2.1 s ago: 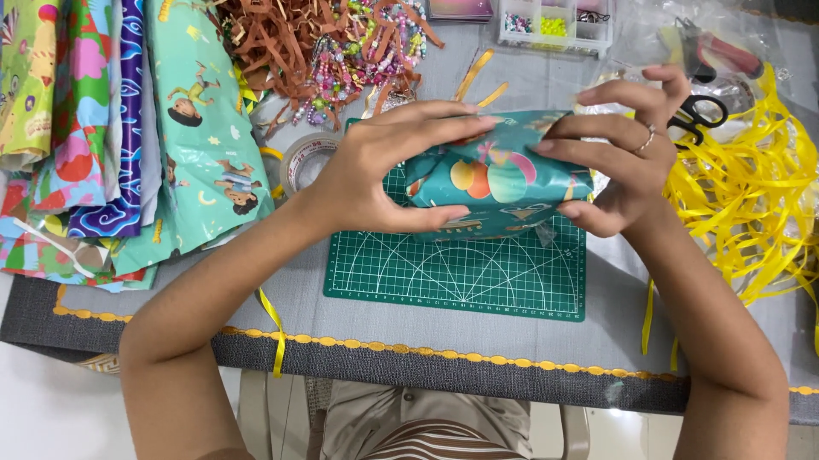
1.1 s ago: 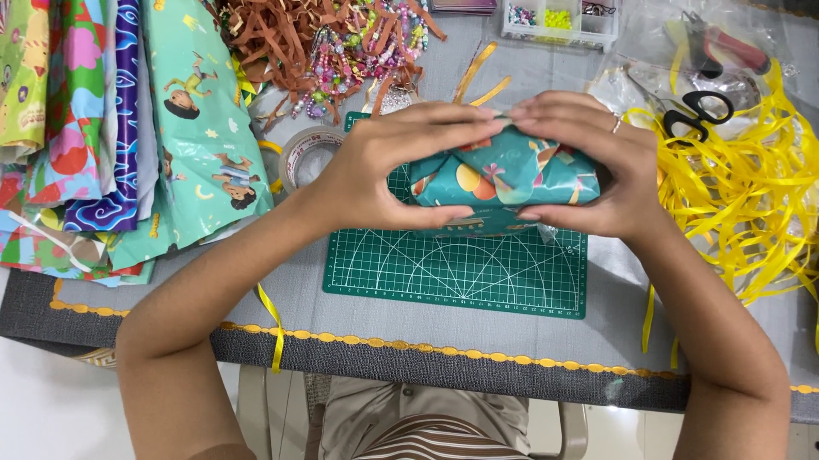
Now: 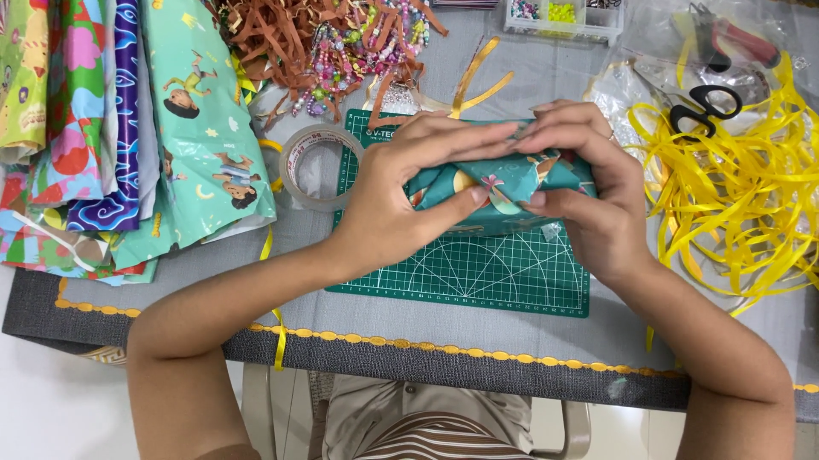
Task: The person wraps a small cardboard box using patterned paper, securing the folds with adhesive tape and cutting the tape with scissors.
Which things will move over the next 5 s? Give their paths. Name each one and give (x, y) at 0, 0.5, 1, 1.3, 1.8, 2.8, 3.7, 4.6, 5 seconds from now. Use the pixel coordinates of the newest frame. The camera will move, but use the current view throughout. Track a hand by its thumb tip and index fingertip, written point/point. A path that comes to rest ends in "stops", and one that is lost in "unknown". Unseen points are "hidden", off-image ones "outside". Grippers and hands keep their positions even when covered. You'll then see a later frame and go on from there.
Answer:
left hand: (491, 191)/(509, 129) (485, 181)/(507, 159) (487, 181)/(500, 168) (498, 195)/(504, 181) (499, 197)/(495, 193) (492, 194)/(499, 187) (498, 216)/(496, 208) (457, 214)/(488, 102) (419, 132)/(408, 130)
right hand: (531, 205)/(527, 152) (530, 183)/(514, 168) (523, 191)/(517, 176) (529, 193)/(519, 181) (525, 204)/(518, 193) (545, 168)/(564, 103) (519, 233)/(505, 191) (528, 236)/(514, 215) (532, 232)/(514, 215)

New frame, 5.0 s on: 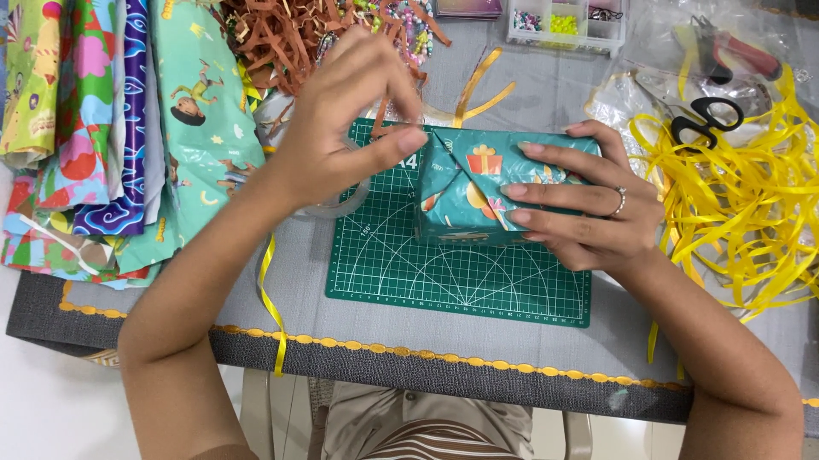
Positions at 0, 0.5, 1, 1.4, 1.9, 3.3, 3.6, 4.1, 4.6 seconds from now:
box wrapped in teal patterned paper: (505, 183) (509, 185) (504, 188) (491, 189) (489, 186) (508, 181) (451, 114) (439, 105) (493, 206)
left hand: (419, 130)/(408, 129) (440, 197)/(471, 207) (437, 225)/(464, 204) (429, 218)/(438, 229) (428, 216)/(435, 218) (493, 224)/(513, 188) (422, 88)/(415, 51) (382, 60)/(374, 32) (454, 146)/(455, 125)
right hand: (530, 232)/(512, 215) (533, 238)/(516, 217) (538, 242)/(516, 222) (533, 241)/(511, 235) (531, 233)/(514, 221) (535, 200)/(507, 214) (626, 90)/(628, 45) (519, 156)/(510, 98) (736, 86)/(731, 82)

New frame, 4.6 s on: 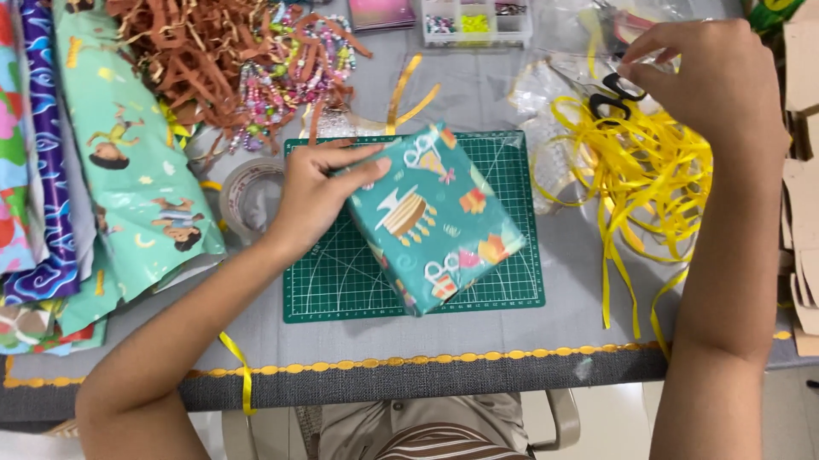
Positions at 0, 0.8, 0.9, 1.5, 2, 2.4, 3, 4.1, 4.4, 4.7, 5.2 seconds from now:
box wrapped in teal patterned paper: (433, 217) (442, 229) (440, 228) (439, 228) (439, 228) (434, 232) (413, 240) (405, 260) stops
black-handled scissors: (599, 92) (598, 100) (615, 95) (605, 71) (479, 167) (480, 179) (479, 183) (582, 177) (570, 243) (594, 239) (581, 271)
roll of clear adhesive tape: (260, 198) (260, 198) (260, 198) (260, 198) (260, 198) (260, 198) (264, 187) (447, 223) (420, 237) (430, 254) (429, 245)
left hand: (386, 165)/(386, 144) (402, 186)/(411, 162) (399, 186)/(410, 159) (410, 187)/(409, 150) (409, 185)/(410, 162) (411, 187)/(389, 158) (302, 219)/(300, 211) (412, 293)/(415, 242) (409, 284)/(422, 265) (391, 308)/(446, 258) (413, 295)/(437, 263)
right hand: (636, 71)/(632, 68) (604, 116)/(631, 98) (624, 114)/(639, 91) (587, 123)/(611, 45) (440, 195)/(459, 166) (436, 202)/(449, 165) (437, 202)/(454, 173) (515, 196)/(542, 161) (498, 234)/(538, 199) (510, 236)/(542, 200) (504, 259)/(548, 217)

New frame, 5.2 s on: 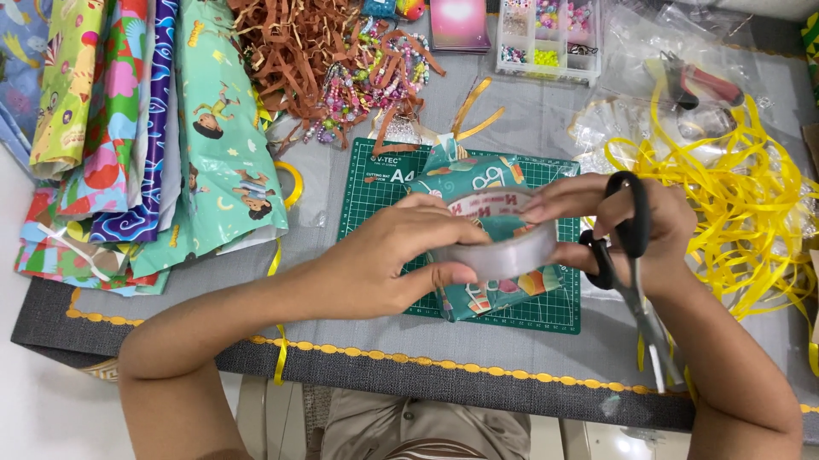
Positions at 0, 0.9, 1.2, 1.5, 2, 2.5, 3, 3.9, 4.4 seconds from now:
black-handled scissors: (633, 281) (595, 263) (593, 269) (588, 275) (579, 273) (593, 298) (605, 241) (705, 192) (649, 227)
roll of clear adhesive tape: (493, 236) (489, 255) (489, 260) (487, 263) (483, 259) (486, 251) (508, 289) (537, 248) (512, 262)
left hand: (473, 278)/(493, 257) (487, 302)/(457, 303) (486, 304)/(477, 320) (476, 307)/(461, 323) (452, 297)/(432, 299) (468, 276)/(464, 289) (470, 332)/(480, 333) (485, 289)/(504, 274) (481, 300)/(495, 293)
right hand: (557, 263)/(605, 230) (551, 248)/(589, 239) (548, 254)/(588, 243) (546, 259)/(582, 249) (538, 261)/(575, 249) (538, 280)/(583, 262) (575, 284)/(594, 218) (709, 262)/(589, 183) (586, 294)/(548, 252)

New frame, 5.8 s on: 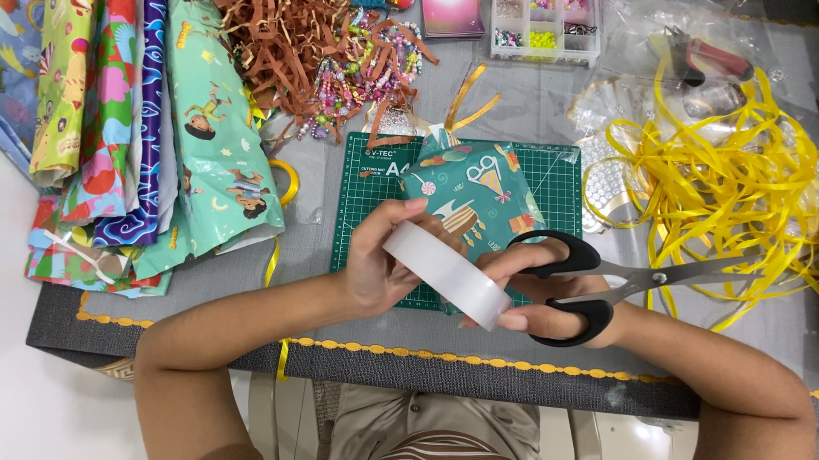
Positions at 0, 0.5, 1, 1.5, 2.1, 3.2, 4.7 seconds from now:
black-handled scissors: (640, 279) (643, 281) (633, 266) (635, 274) (634, 265) (625, 262) (608, 249)
roll of clear adhesive tape: (448, 272) (459, 261) (455, 264) (457, 272) (457, 274) (457, 272) (456, 257)
left hand: (423, 201)/(397, 264) (433, 180)/(444, 235) (449, 236)/(425, 247) (459, 261)/(430, 260) (460, 262)/(433, 263) (455, 254)/(434, 261) (454, 237)/(435, 250)
right hand: (502, 319)/(470, 286) (506, 313)/(476, 283) (509, 288)/(479, 265) (513, 296)/(493, 279) (518, 292)/(490, 279) (517, 293)/(494, 283) (505, 289)/(488, 272)

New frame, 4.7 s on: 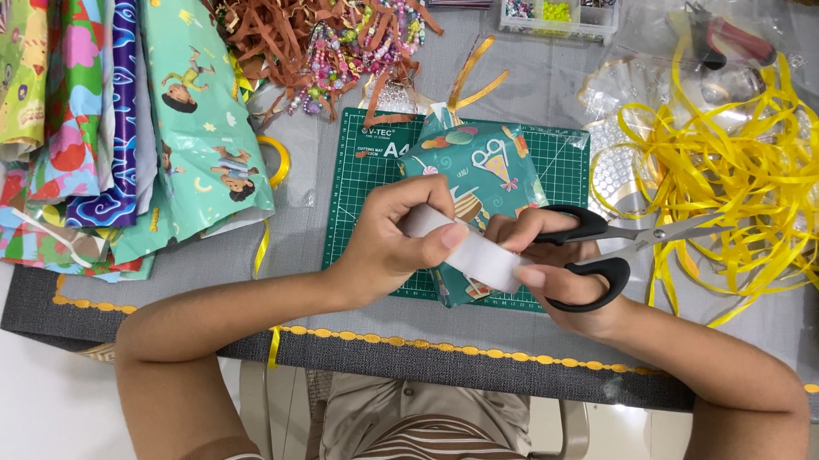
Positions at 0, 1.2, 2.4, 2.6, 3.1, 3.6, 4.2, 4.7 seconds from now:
black-handled scissors: (633, 243) (632, 248) (554, 250) (542, 246) (534, 241) (532, 254) stops
roll of clear adhesive tape: (465, 247) (467, 247) (501, 165) (502, 162) (514, 157) (519, 162) stops
left hand: (464, 225)/(442, 237) (464, 225)/(444, 233) (480, 210)/(454, 206) (471, 205)/(455, 211) (478, 196)/(461, 206) stops
right hand: (518, 283)/(499, 264) (508, 289)/(503, 264) (485, 218)/(489, 188) (485, 210)/(488, 185) (497, 203)/(487, 165) stops

